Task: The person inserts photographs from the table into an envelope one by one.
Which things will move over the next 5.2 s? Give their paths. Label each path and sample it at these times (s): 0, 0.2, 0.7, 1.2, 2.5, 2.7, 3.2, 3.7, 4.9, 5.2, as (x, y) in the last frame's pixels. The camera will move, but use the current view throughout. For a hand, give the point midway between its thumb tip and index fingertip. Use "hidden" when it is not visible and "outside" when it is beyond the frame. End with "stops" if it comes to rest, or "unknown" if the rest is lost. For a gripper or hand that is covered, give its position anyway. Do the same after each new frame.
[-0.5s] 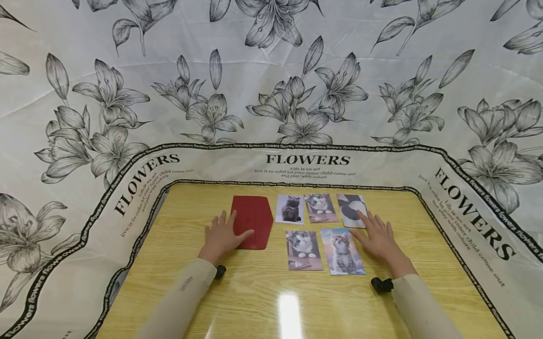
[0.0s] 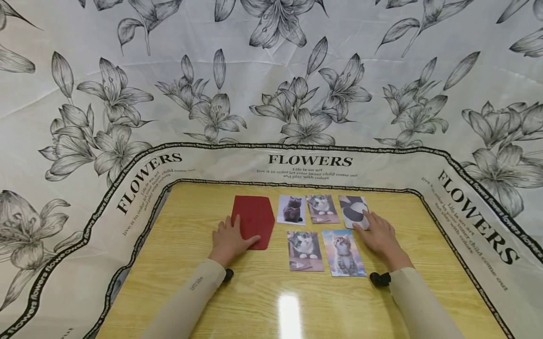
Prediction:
red envelope: (253, 222) (253, 222) (253, 219) (252, 219) (253, 209) (253, 207) (253, 209) (254, 210) (259, 215) (259, 216)
black and white patched photo: (355, 212) (355, 212) (355, 212) (355, 212) (356, 213) (358, 213) (360, 214) (357, 201) (295, 210) (288, 211)
left hand: (257, 225) (257, 227) (250, 226) (246, 227) (249, 220) (250, 219) (250, 221) (250, 223) (256, 227) (258, 228)
right hand: (366, 217) (367, 216) (372, 215) (371, 219) (373, 223) (374, 223) (383, 222) (376, 212) (315, 220) (307, 222)

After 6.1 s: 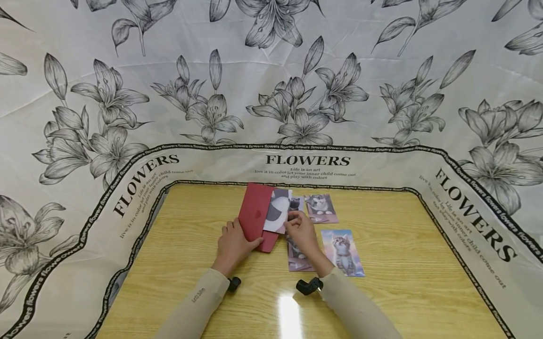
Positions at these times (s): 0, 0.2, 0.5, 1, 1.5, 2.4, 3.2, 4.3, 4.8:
black and white patched photo: (277, 211) (275, 210) (273, 210) (272, 209) (270, 208) (266, 209) stops
gray and white cat photo: (322, 208) (322, 208) (322, 208) (322, 208) (322, 208) (322, 208) (321, 209) (326, 200) (304, 201)
right hand: (294, 218) (292, 218) (287, 218) (281, 216) (279, 214) (333, 207) (339, 216) (345, 208) (324, 211)

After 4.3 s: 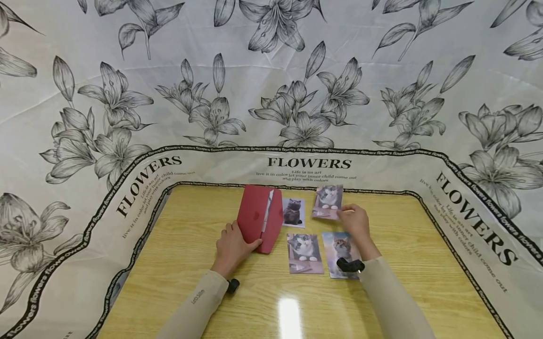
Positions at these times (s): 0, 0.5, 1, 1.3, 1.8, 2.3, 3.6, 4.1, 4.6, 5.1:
gray and white cat photo: (327, 202) (305, 202) (285, 211) (281, 212) (279, 214) (275, 212) (270, 208) stops
right hand: (346, 210) (325, 213) (305, 222) (299, 224) (294, 224) (289, 220) (277, 216) (276, 215) (297, 211) (310, 214)

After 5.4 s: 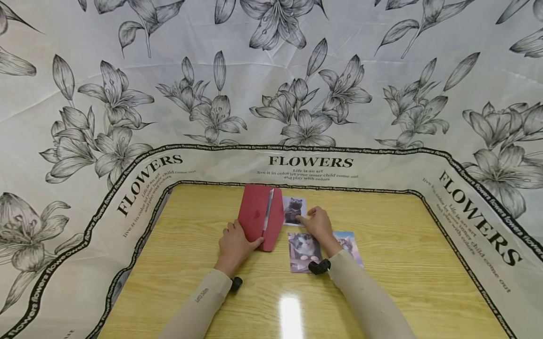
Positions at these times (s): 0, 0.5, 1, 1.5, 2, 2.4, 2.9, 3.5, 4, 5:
black cat photo: (294, 211) (294, 210) (295, 211) (297, 211) (303, 203) (301, 200) (288, 206) (280, 210) (277, 210) (272, 210)
right hand: (310, 216) (307, 218) (309, 219) (317, 214) (324, 210) (321, 209) (309, 215) (299, 220) (293, 218) (284, 217)

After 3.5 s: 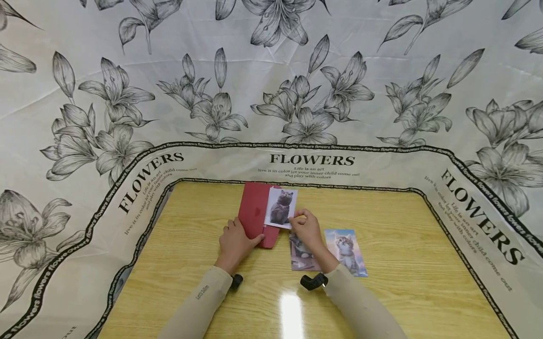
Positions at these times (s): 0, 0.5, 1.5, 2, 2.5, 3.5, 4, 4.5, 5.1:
black cat photo: (281, 208) (277, 208) (273, 208) stops
right hand: (300, 218) (294, 217) (285, 215) (279, 215) (276, 214) (304, 226) (318, 241) (323, 255) (322, 257)

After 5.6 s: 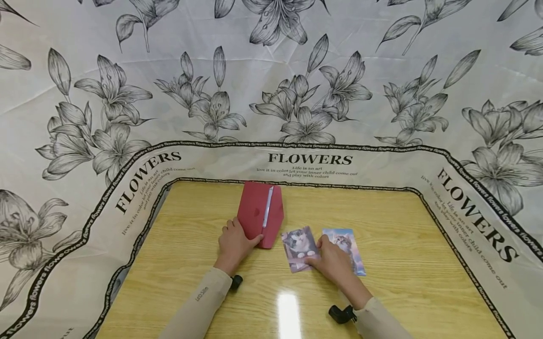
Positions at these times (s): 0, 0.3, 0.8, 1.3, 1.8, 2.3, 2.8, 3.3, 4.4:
gray and white cat photo: (300, 249) (301, 250) (305, 239) (304, 214) (290, 210) (281, 209) (277, 209) (276, 209) (271, 207)
right hand: (319, 253) (320, 249) (330, 240) (325, 223) (311, 218) (300, 218) (293, 217) (291, 216) (279, 214)

